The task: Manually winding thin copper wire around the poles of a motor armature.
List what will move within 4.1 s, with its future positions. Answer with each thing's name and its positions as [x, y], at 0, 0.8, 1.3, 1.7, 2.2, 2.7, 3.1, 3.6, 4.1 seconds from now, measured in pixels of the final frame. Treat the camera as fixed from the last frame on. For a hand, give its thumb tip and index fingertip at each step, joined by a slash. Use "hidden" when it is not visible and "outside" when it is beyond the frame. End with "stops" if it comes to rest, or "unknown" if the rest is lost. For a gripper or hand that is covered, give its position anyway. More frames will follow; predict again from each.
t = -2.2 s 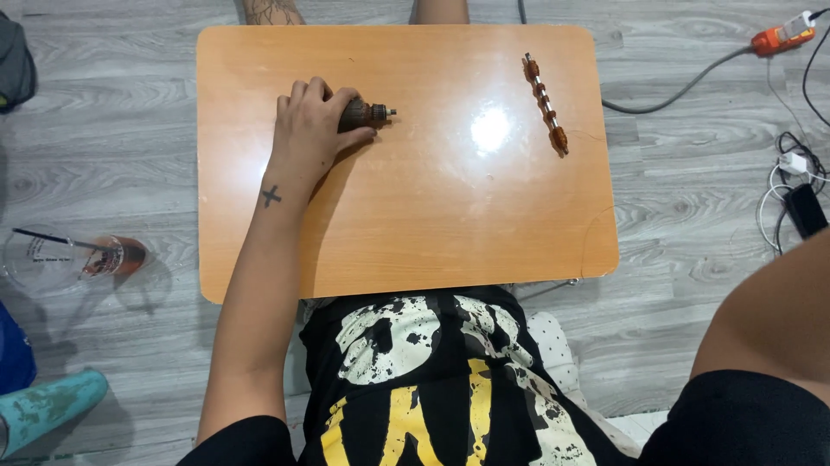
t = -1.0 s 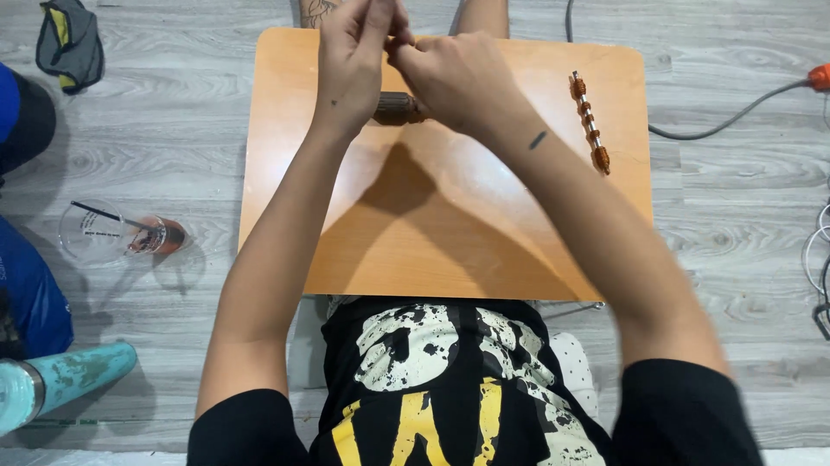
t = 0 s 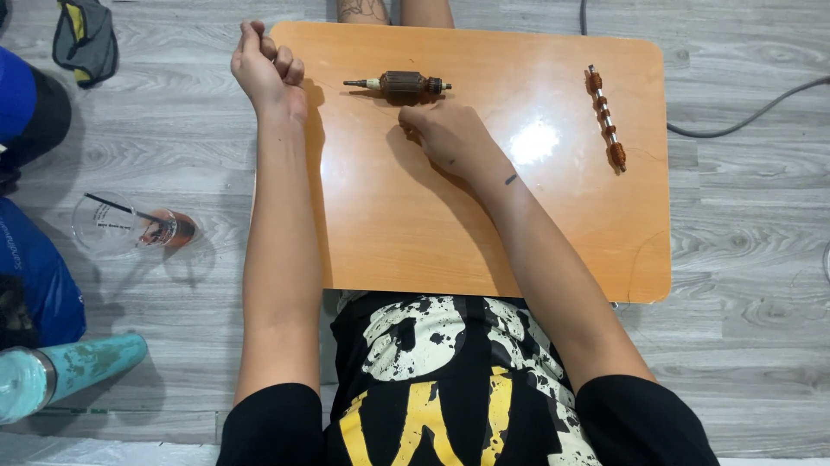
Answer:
left hand: [241, 27]/[260, 28] [343, 32]/[360, 48] [375, 47]/[384, 60] [381, 58]/[395, 55] [400, 75]/[398, 63] [415, 89]/[409, 79] [401, 92]/[403, 52] [430, 82]/[426, 68] [430, 92]/[433, 59]
right hand: [409, 128]/[410, 128] [384, 128]/[384, 76] [406, 110]/[404, 90] [403, 113]/[406, 87] [445, 81]/[440, 77] [438, 86]/[436, 86] [454, 81]/[446, 72] [455, 74]/[451, 72] [451, 76]/[445, 75]

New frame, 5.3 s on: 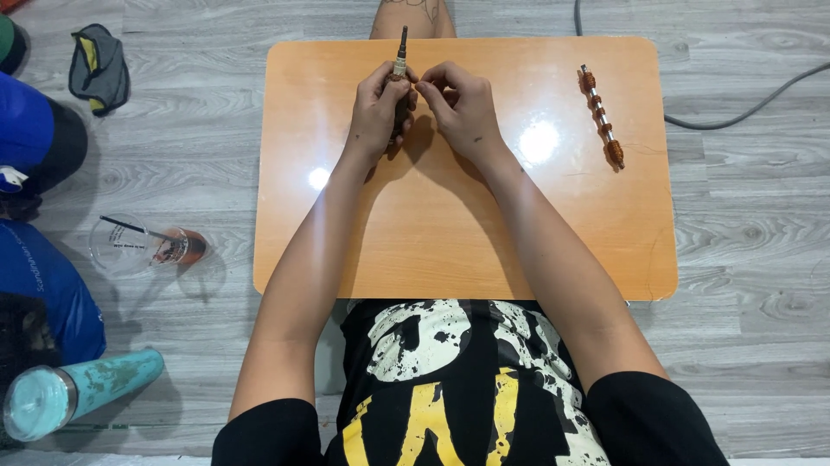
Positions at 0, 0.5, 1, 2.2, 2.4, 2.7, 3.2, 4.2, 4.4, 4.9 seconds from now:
dark motor armature with shaft: [398, 98] [400, 101] [408, 108] [408, 107] [406, 108] [402, 113] [391, 130] [401, 141] [395, 135] [382, 102]
left hand: [401, 80]/[415, 84] [414, 93]/[426, 83] [419, 100]/[432, 89] [403, 82]/[423, 78] [402, 84]/[420, 81] [402, 85]/[418, 104] [403, 110]/[420, 126] [427, 126]/[419, 153] [414, 110]/[412, 138] [381, 75]/[401, 94]
right hand: [418, 87]/[422, 89] [425, 80]/[432, 80] [433, 74]/[435, 72] [425, 94]/[425, 94] [422, 99]/[422, 96] [424, 101]/[426, 97] [425, 117]/[423, 113] [419, 113]/[423, 110] [415, 111]/[420, 108] [415, 98]/[420, 94]

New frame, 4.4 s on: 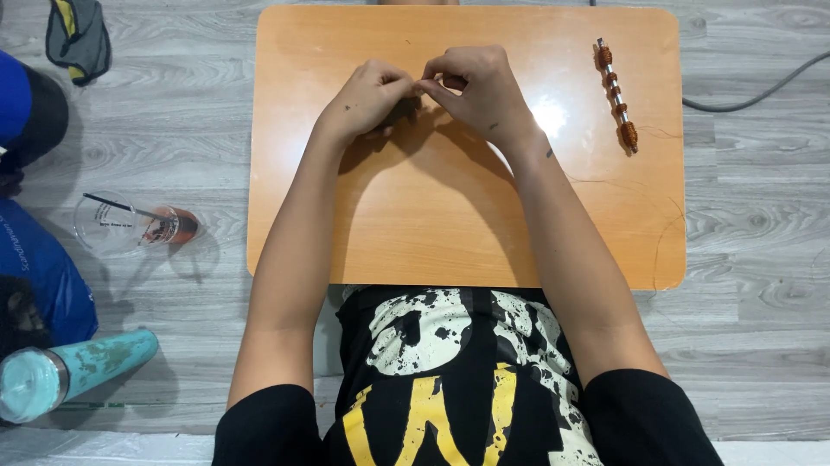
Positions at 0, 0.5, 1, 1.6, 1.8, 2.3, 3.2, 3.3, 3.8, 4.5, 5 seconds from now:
dark motor armature with shaft: [397, 111] [383, 75] [393, 103] [398, 119] [389, 97] [396, 137] [368, 67] [368, 67] [386, 92] [397, 130] [376, 76]
thin copper wire: hidden [412, 67] [416, 83] [421, 102] [409, 104] [420, 110] [406, 74] [406, 75] [418, 87] [419, 108] [403, 81]
left hand: [418, 84]/[415, 114] [382, 44]/[404, 65] [401, 76]/[419, 102] [413, 95]/[411, 127] [399, 70]/[406, 101] [421, 122]/[421, 149] [396, 81]/[386, 73] [397, 80]/[385, 72] [415, 109]/[411, 103] [419, 153]/[406, 154] [401, 94]/[390, 78]
right hand: [419, 85]/[424, 81] [419, 71]/[424, 66] [423, 86]/[420, 85] [426, 97]/[423, 96] [420, 104]/[417, 106] [427, 99]/[421, 99] [420, 85]/[416, 90] [421, 84]/[417, 87] [426, 87]/[426, 83] [420, 91]/[420, 89] [413, 87]/[411, 86]

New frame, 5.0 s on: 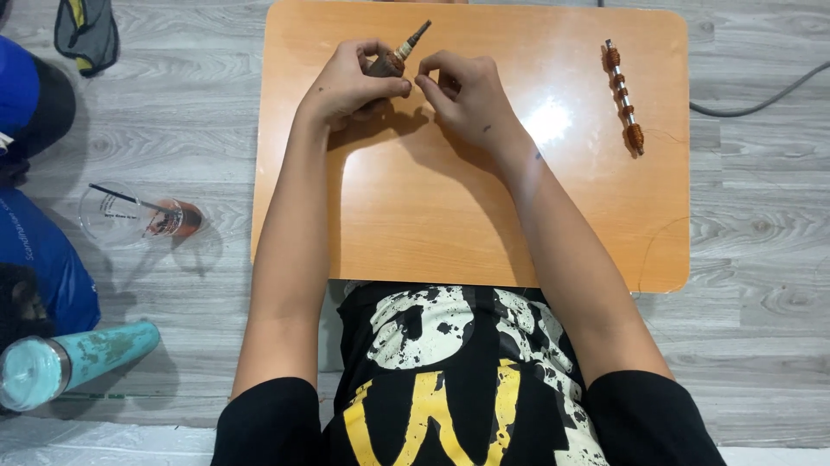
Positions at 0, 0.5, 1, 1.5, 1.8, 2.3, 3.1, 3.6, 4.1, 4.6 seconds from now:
dark motor armature with shaft: [383, 70] [396, 90] [411, 116] [401, 69] [400, 59] [423, 76] [437, 78] [422, 53] [432, 85] [441, 76]
thin copper wire: [411, 75] [425, 81] [437, 86] [430, 69] [435, 75] [459, 77] [456, 69] [454, 63] hidden hidden
left hand: [407, 90]/[397, 72] [417, 109]/[414, 93] [425, 136]/[420, 135] [421, 61]/[424, 76] [423, 62]/[415, 69] [443, 100]/[436, 78] [459, 99]/[452, 92] [442, 51]/[441, 58] [447, 98]/[455, 89] [460, 84]/[453, 88]
right hand: [420, 82]/[419, 81] [438, 75]/[431, 73] [444, 68]/[443, 68] [438, 77]/[438, 73] [450, 85]/[447, 84] [471, 77]/[468, 73] [466, 56]/[468, 62] [465, 74]/[466, 74] [481, 69]/[482, 60] [476, 70]/[478, 69]

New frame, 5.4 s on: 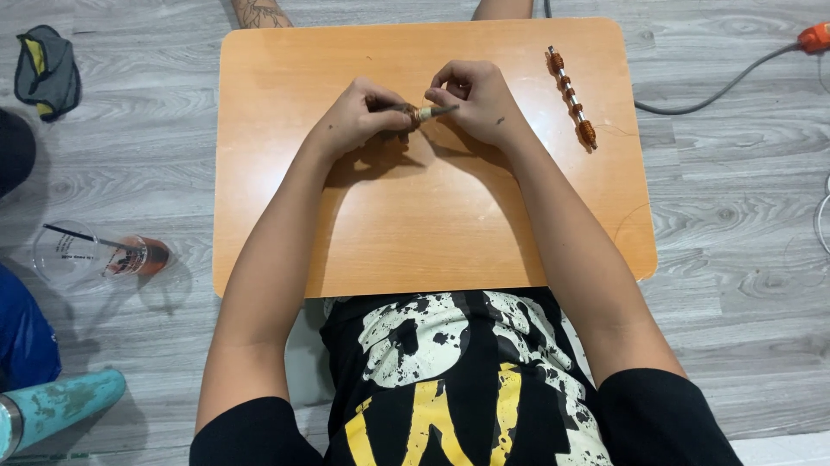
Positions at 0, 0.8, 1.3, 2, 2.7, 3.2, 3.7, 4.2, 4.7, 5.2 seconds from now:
dark motor armature with shaft: [393, 118] [396, 97] [396, 103] [409, 138] [403, 108] [389, 105] [401, 137] [412, 125] [400, 96] [396, 111]
left hand: [408, 122]/[415, 119] [413, 95]/[412, 111] [406, 94]/[416, 103] [426, 143]/[418, 156] [416, 90]/[411, 118] [391, 84]/[411, 104] [418, 132]/[425, 142] [431, 114]/[420, 142] [403, 74]/[411, 99] [405, 84]/[401, 111]
right hand: [433, 96]/[434, 96] [434, 106]/[434, 104] [436, 99]/[434, 99] [441, 100]/[441, 95] [441, 114]/[443, 109] [440, 103]/[438, 100] [437, 99]/[439, 99] [439, 105]/[438, 104] stops

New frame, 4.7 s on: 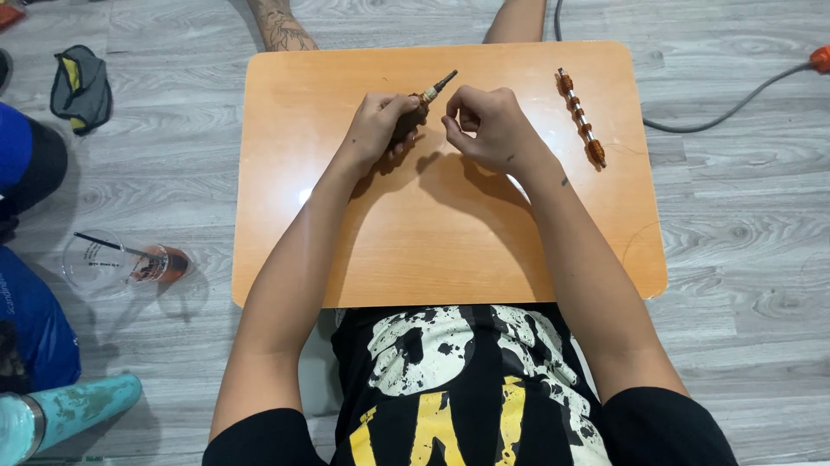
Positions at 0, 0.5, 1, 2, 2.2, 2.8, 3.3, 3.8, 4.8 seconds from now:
dark motor armature with shaft: [409, 119] [404, 133] [414, 157] [412, 141] [405, 135] [408, 144] [417, 170] [419, 147] [409, 126]
thin copper wire: [436, 114] [434, 120] [441, 134] [435, 131] [434, 130] [437, 141] [440, 150] [437, 140] [431, 120]
left hand: [411, 99]/[419, 122] [413, 109]/[409, 133] [428, 149]/[426, 162] [430, 138]/[428, 154] [418, 116]/[415, 138] [418, 123]/[418, 145] [432, 163]/[424, 179] [434, 142]/[426, 162] [415, 110]/[416, 128]
right hand: [449, 124]/[452, 122] [450, 124]/[447, 124] [451, 122]/[451, 120] [446, 138]/[447, 136] [446, 137]/[448, 136] [448, 127]/[441, 128] [450, 137]/[447, 139] [451, 136]/[452, 136] [445, 126]/[440, 126]

